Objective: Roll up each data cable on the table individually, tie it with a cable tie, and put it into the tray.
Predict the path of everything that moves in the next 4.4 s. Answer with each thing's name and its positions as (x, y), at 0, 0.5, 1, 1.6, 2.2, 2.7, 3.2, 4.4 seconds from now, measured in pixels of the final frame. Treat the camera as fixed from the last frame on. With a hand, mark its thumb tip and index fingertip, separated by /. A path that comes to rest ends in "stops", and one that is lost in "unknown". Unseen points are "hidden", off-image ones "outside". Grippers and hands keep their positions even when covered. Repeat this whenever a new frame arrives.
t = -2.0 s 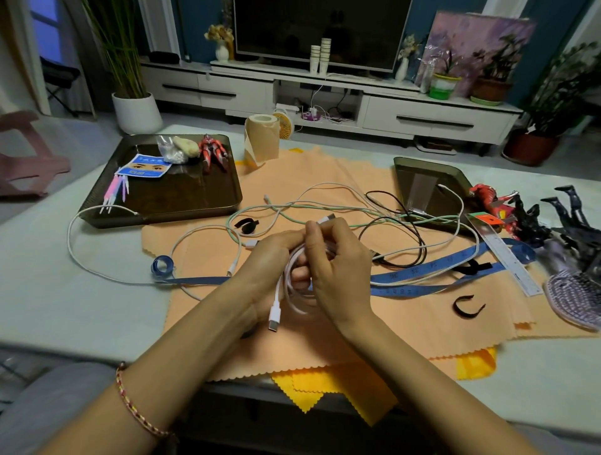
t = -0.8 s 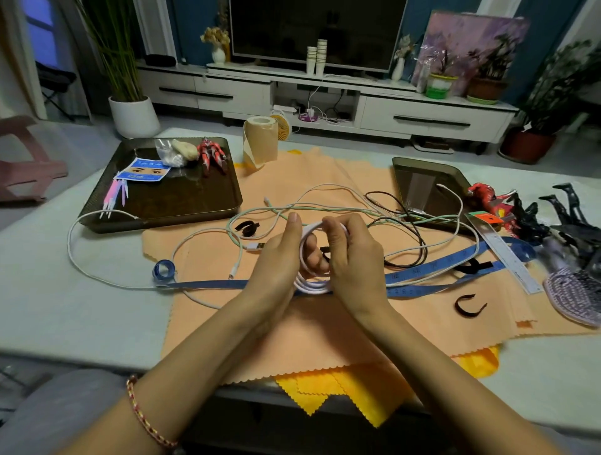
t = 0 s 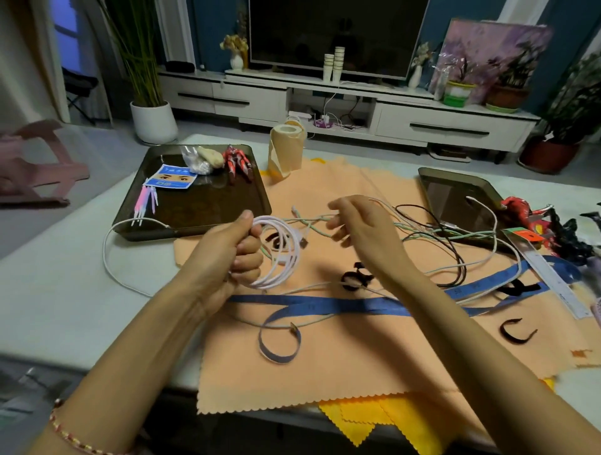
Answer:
white data cable: (277, 251) (240, 242) (297, 264) (372, 311) (348, 325) (364, 316) (366, 311) (351, 329)
black cable tie: (355, 280) (355, 280) (349, 275) (370, 237) (351, 273) (362, 307) (366, 280) (346, 284)
left hand: (253, 209)/(257, 230) (217, 199)/(225, 222) (282, 217)/(286, 242) (365, 257)/(365, 286) (341, 253)/(339, 285) (356, 263)/(346, 292) (359, 251)/(354, 290) (334, 260)/(344, 288)
right hand: (337, 202)/(323, 209) (307, 229)/(300, 231) (349, 262)/(349, 263) (376, 223)/(383, 230) (347, 292)/(358, 291) (356, 301)/(359, 273) (356, 287)/(351, 282) (351, 299)/(339, 285)

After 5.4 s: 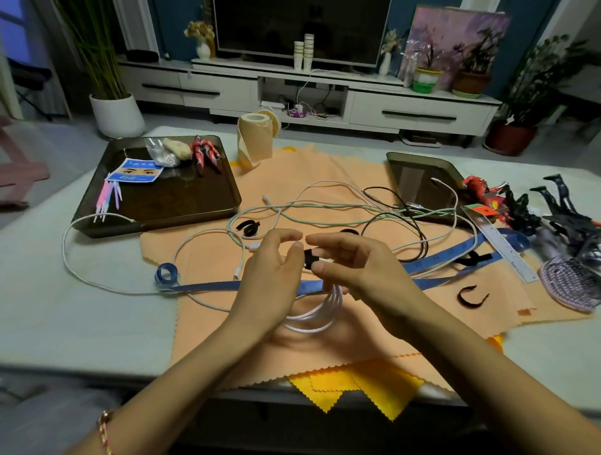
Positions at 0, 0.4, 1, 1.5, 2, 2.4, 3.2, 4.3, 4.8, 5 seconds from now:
white data cable: (313, 305) (273, 294) (176, 180) (122, 201) stops
black cable tie: (310, 259) (271, 244) (189, 169) (134, 192) stops
white data cable with silver plugs: (124, 292) (124, 292) (124, 292) (115, 291) (130, 298) (93, 233) (263, 239) (269, 267) (239, 252) (220, 242)
blue measuring tape: (427, 265) (427, 265) (427, 265) (427, 265) (427, 265) (427, 265) (427, 265) (404, 257) (394, 265) (424, 252)
left hand: (296, 236)/(306, 228) (255, 227)/(277, 233) (79, 197)/(81, 190) (60, 222)/(72, 201) (48, 202)/(55, 211) (56, 159)/(26, 152) (152, 175)/(164, 169) (271, 232)/(290, 233) (198, 202)/(209, 197) unknown
right hand: (311, 262)/(306, 236) (271, 251)/(263, 236) (190, 169)/(187, 169) (141, 177)/(142, 177) (168, 233)/(153, 226) (107, 253)/(101, 202) (322, 232)/(315, 253) (274, 277)/(257, 229) (296, 265)/(285, 267) (328, 241)/(323, 249)

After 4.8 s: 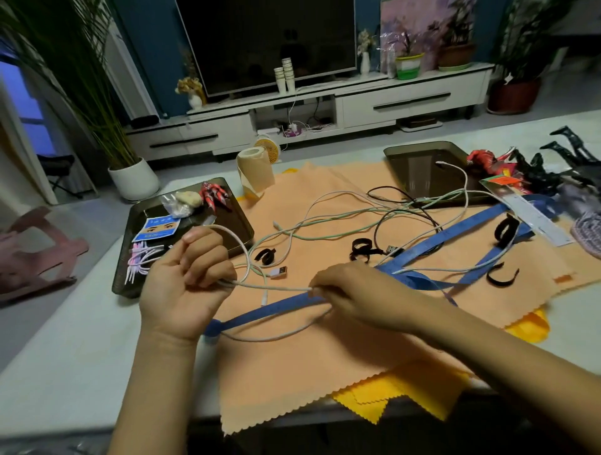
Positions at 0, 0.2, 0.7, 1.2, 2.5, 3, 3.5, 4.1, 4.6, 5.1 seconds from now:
white data cable with silver plugs: (258, 284) (241, 277) (288, 308) (261, 286) (284, 283) (280, 277) (313, 290) (248, 262) (273, 266) (296, 291)
blue measuring tape: (404, 265) (433, 244) (437, 252) (437, 252) (462, 273) (469, 262) (458, 276) (467, 253) (468, 272) (468, 272)
right hand: (314, 284)/(305, 287) (341, 253)/(338, 261) (302, 289)/(284, 269) (308, 295)/(300, 313) (298, 296)/(281, 277) (343, 251)/(344, 259) (314, 264)/(315, 260) (367, 240)/(368, 240) (291, 318)/(285, 327) (314, 247)/(336, 256)

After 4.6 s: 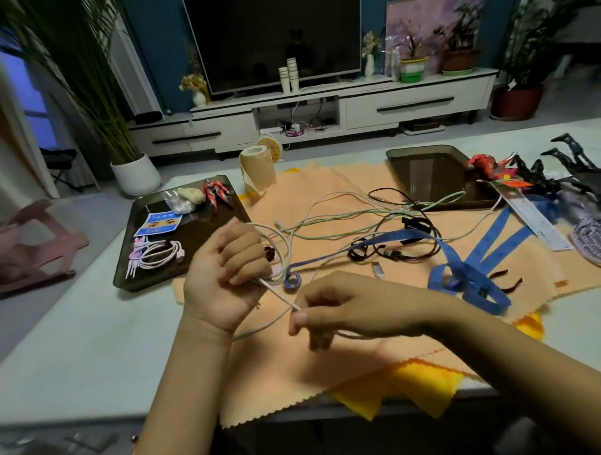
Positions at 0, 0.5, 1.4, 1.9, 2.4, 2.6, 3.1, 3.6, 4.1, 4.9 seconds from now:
white data cable with silver plugs: (274, 263) (296, 288) (308, 270) (330, 266) (323, 286) (328, 291) (323, 305) (336, 292) (330, 282) (333, 303)
left hand: (245, 230)/(234, 242) (309, 254)/(334, 272) (297, 237)/(277, 265) (308, 239)/(296, 276) (307, 259)/(331, 266) (317, 266)/(332, 272) (315, 285)/(330, 285) (292, 253)/(327, 269) (325, 272)/(337, 267) (308, 251)/(330, 266)
right hand: (291, 314)/(285, 322) (314, 245)/(336, 255) (317, 296)/(311, 297) (330, 265)/(339, 236) (334, 244)/(313, 259) (337, 249)/(323, 255) (316, 263)/(313, 275) (327, 257)/(322, 267) (333, 244)/(324, 252) (321, 251)/(317, 266)

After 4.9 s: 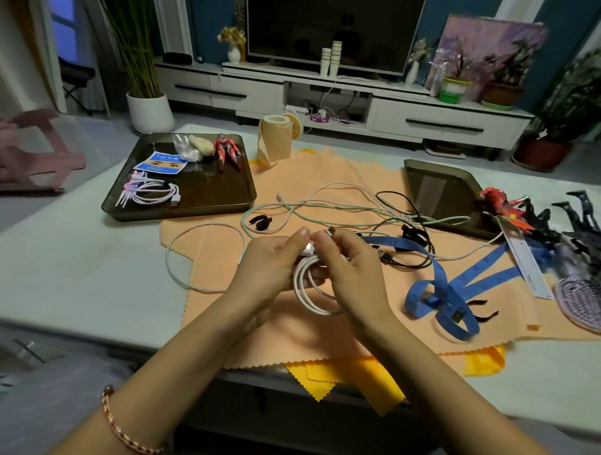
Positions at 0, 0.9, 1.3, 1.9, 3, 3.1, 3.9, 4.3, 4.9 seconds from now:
white data cable with silver plugs: (316, 283) (299, 286) (308, 281) (300, 291) (220, 253) (221, 254) (289, 284) (291, 309) (284, 299)
black cable tie: (260, 222) (260, 222) (260, 222) (260, 222) (264, 222) (261, 216) (300, 248) (308, 269) (292, 286)
left hand: (306, 227)/(323, 247) (297, 242)/(305, 264) (304, 235)/(324, 256) (293, 251)/(309, 263) (206, 218)/(210, 243) (207, 221)/(212, 245) (281, 243)/(283, 270) (285, 239)/(290, 279) (290, 242)/(290, 283)
right hand: (319, 230)/(310, 244) (313, 239)/(303, 247) (326, 237)/(313, 258) (314, 240)/(307, 268) (268, 214)/(279, 213) (265, 212)/(269, 217) (286, 240)/(292, 243) (292, 261)/(295, 266) (283, 281)/(294, 255)

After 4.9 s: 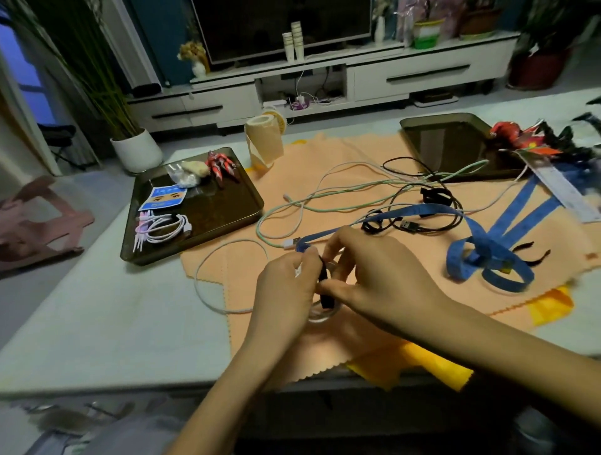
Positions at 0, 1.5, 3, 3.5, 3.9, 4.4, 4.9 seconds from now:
white data cable with silver plugs: (322, 300) (317, 286) (368, 305) (368, 317) (374, 328) (370, 322) (358, 323)
black cable tie: (325, 284) (317, 275) (368, 292) (369, 304) (378, 312) (368, 307) (351, 278)
left hand: (310, 241)/(324, 283) (296, 236)/(303, 273) (362, 259)/(376, 294) (366, 262)/(372, 304) (372, 275)/(378, 318) (364, 271)/(367, 309) (341, 273)/(349, 311)
right hand: (315, 282)/(318, 254) (331, 312)/(302, 277) (353, 245)/(345, 272) (382, 294)/(367, 293) (414, 307)/(385, 301) (389, 302)/(373, 303) (343, 241)/(345, 247)

